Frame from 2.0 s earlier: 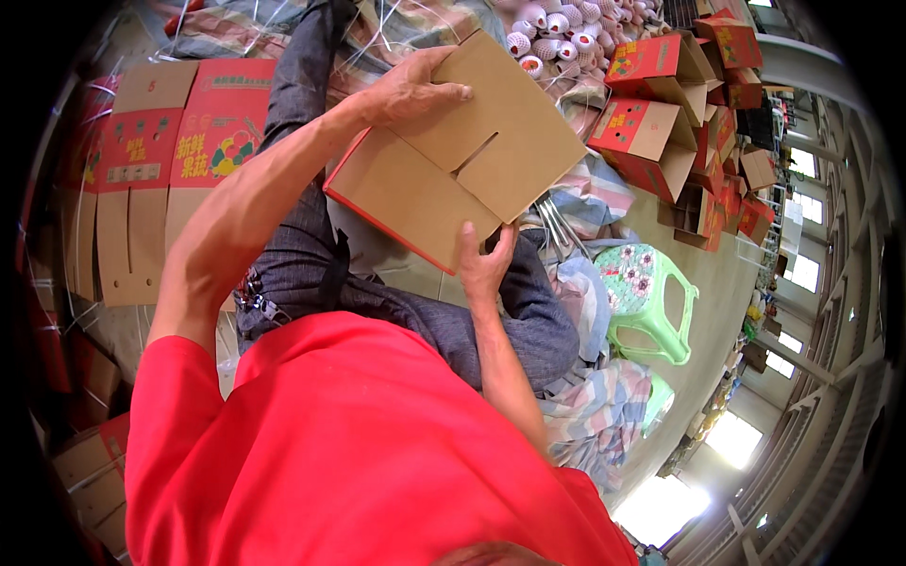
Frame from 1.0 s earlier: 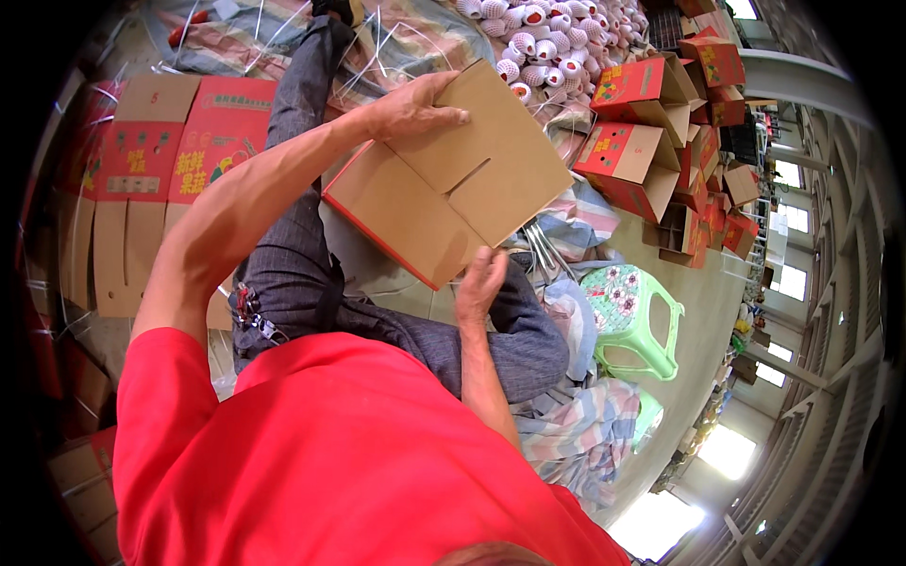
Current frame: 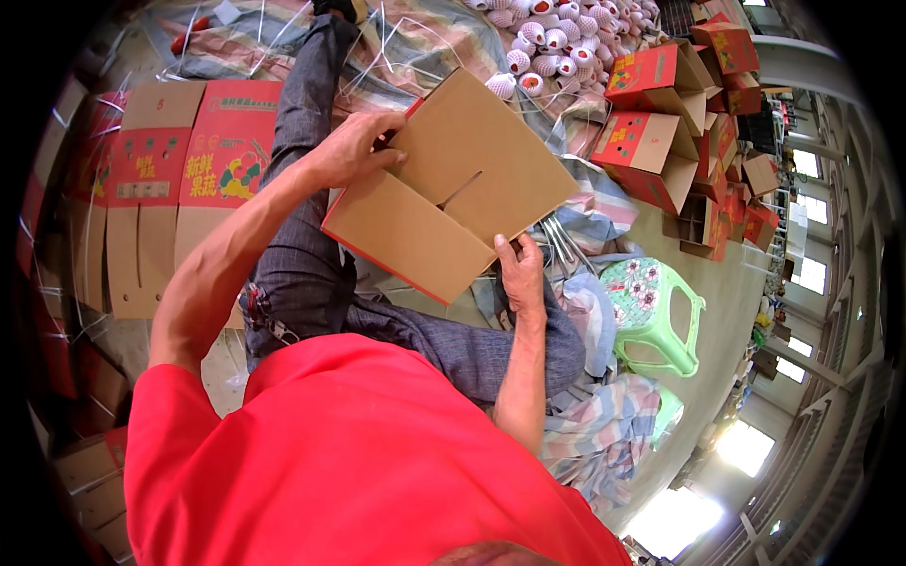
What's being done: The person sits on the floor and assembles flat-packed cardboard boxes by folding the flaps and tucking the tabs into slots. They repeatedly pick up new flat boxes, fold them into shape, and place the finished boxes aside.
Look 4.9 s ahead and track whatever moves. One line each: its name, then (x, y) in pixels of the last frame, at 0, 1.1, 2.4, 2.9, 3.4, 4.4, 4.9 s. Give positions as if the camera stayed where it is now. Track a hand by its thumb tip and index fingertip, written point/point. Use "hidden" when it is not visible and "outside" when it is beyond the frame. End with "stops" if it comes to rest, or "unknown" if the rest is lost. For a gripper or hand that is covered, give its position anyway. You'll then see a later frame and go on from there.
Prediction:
red and brown cardboard box: (444, 190) (428, 231) (435, 217) (416, 224) (440, 220) (451, 167) (437, 200)
left hand: (399, 159)/(404, 130) (470, 179)/(490, 159) (400, 243)/(436, 188) (468, 202)/(491, 163) (403, 131)/(390, 107) (418, 255)/(427, 246) (408, 211)/(424, 176)
right hand: (499, 234)/(497, 227) (512, 237)/(531, 195) (438, 244)/(472, 208) (473, 209)/(498, 187) (508, 218)/(531, 198) (559, 219)/(557, 210) (488, 229)/(485, 225)

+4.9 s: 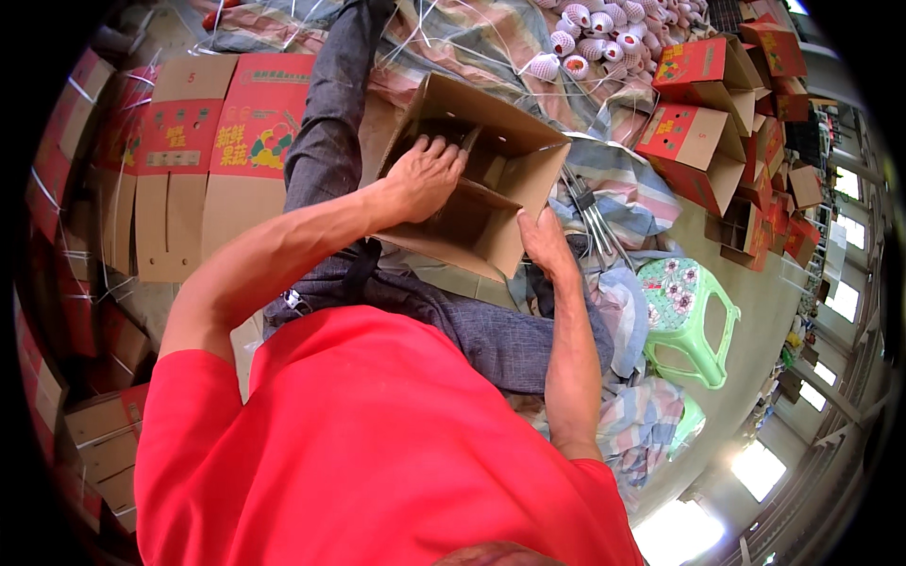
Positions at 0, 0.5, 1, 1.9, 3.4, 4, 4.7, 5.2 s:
red and brown cardboard box: (470, 177) (464, 177) (453, 180) (462, 181) (478, 179) (548, 121) (841, 170) (830, 182)
left hand: (439, 186)/(457, 151) (422, 192)/(432, 176) (427, 182)/(432, 177) (445, 170)/(445, 170) (394, 175)/(398, 141) (368, 140)/(364, 117) (330, 154)/(349, 151) (229, 173)/(222, 163)
right hand: (522, 209)/(520, 206) (516, 209)/(520, 205) (516, 210)/(518, 194) (435, 205)/(441, 202) (483, 192)/(483, 190) (548, 166)/(530, 157) (805, 169)/(795, 154) (487, 106)/(489, 96)

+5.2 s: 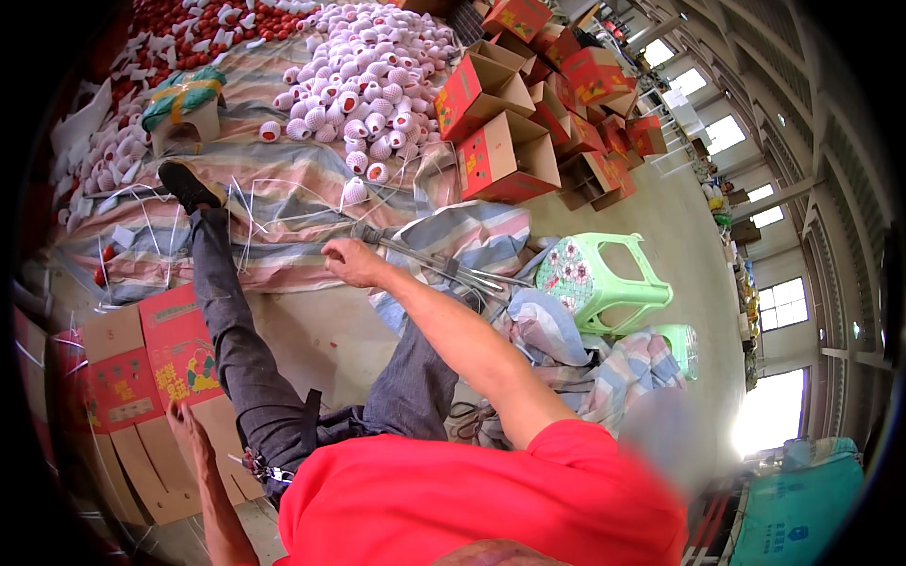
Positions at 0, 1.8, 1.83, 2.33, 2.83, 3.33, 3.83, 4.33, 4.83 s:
red and brown cardboard box: (159, 403) (107, 271) (117, 242) (305, 253) (349, 218) (359, 250) (359, 251) (361, 243) (353, 238)
left hand: (183, 407)/(173, 401) (136, 409)/(127, 397) (136, 402)/(125, 386) (216, 281)/(217, 270) (292, 232)/(287, 227) (317, 299)/(320, 295) (272, 287)/(256, 276) (311, 347)/(278, 333) (263, 296)/(220, 268)
right hand: (329, 258)/(327, 250) (327, 295)/(322, 282) (327, 294)/(322, 282) (512, 170)/(492, 173) (456, 241)/(426, 216) (455, 240)/(460, 228) (462, 220)/(460, 199) (457, 174)/(455, 160) (452, 183)/(455, 188)

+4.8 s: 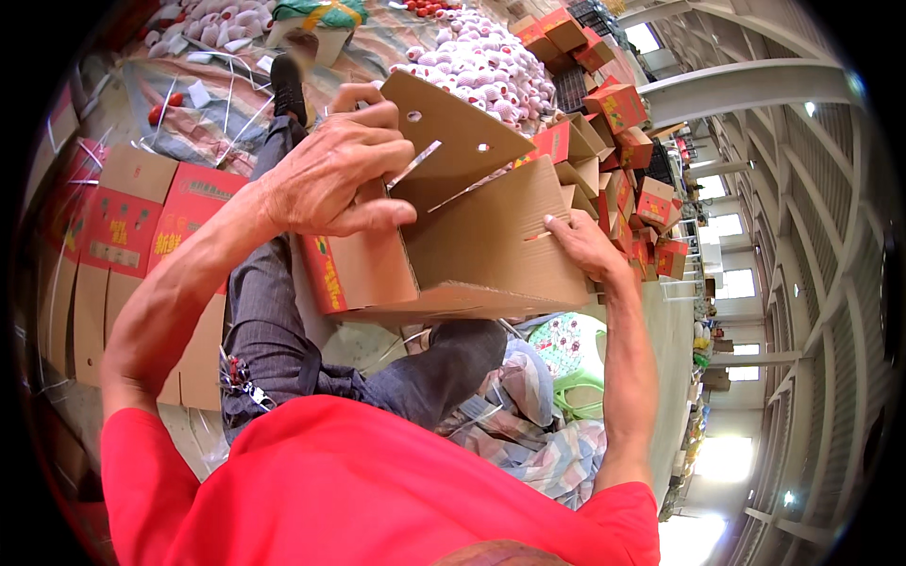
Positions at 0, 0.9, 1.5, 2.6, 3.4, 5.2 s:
red and brown cardboard box: (439, 219) (435, 250) (418, 263) (399, 284) (398, 280) (377, 294)
left hand: (409, 222)/(375, 173) (385, 219)/(379, 205) (406, 223)/(402, 217) (427, 290)/(432, 279) (400, 288)/(395, 273) (389, 297)/(395, 244)
right hand: (544, 221)/(538, 226) (517, 249)/(514, 224) (459, 246)/(445, 236) (399, 272)/(403, 239) (435, 278)/(436, 255) (376, 266)/(391, 238)

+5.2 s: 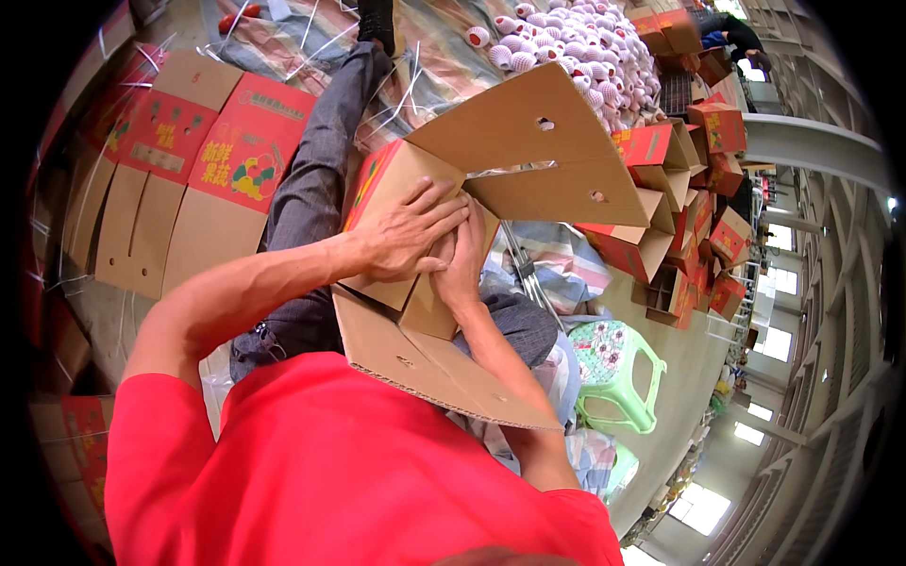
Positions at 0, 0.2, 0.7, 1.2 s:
left hand: (443, 262)/(465, 205) (431, 268)/(454, 211) (407, 276)/(428, 245) (421, 229)/(434, 200)
right hand: (439, 224)/(462, 198) (439, 230)/(449, 202) (465, 254)/(479, 232) (461, 234)/(480, 208)

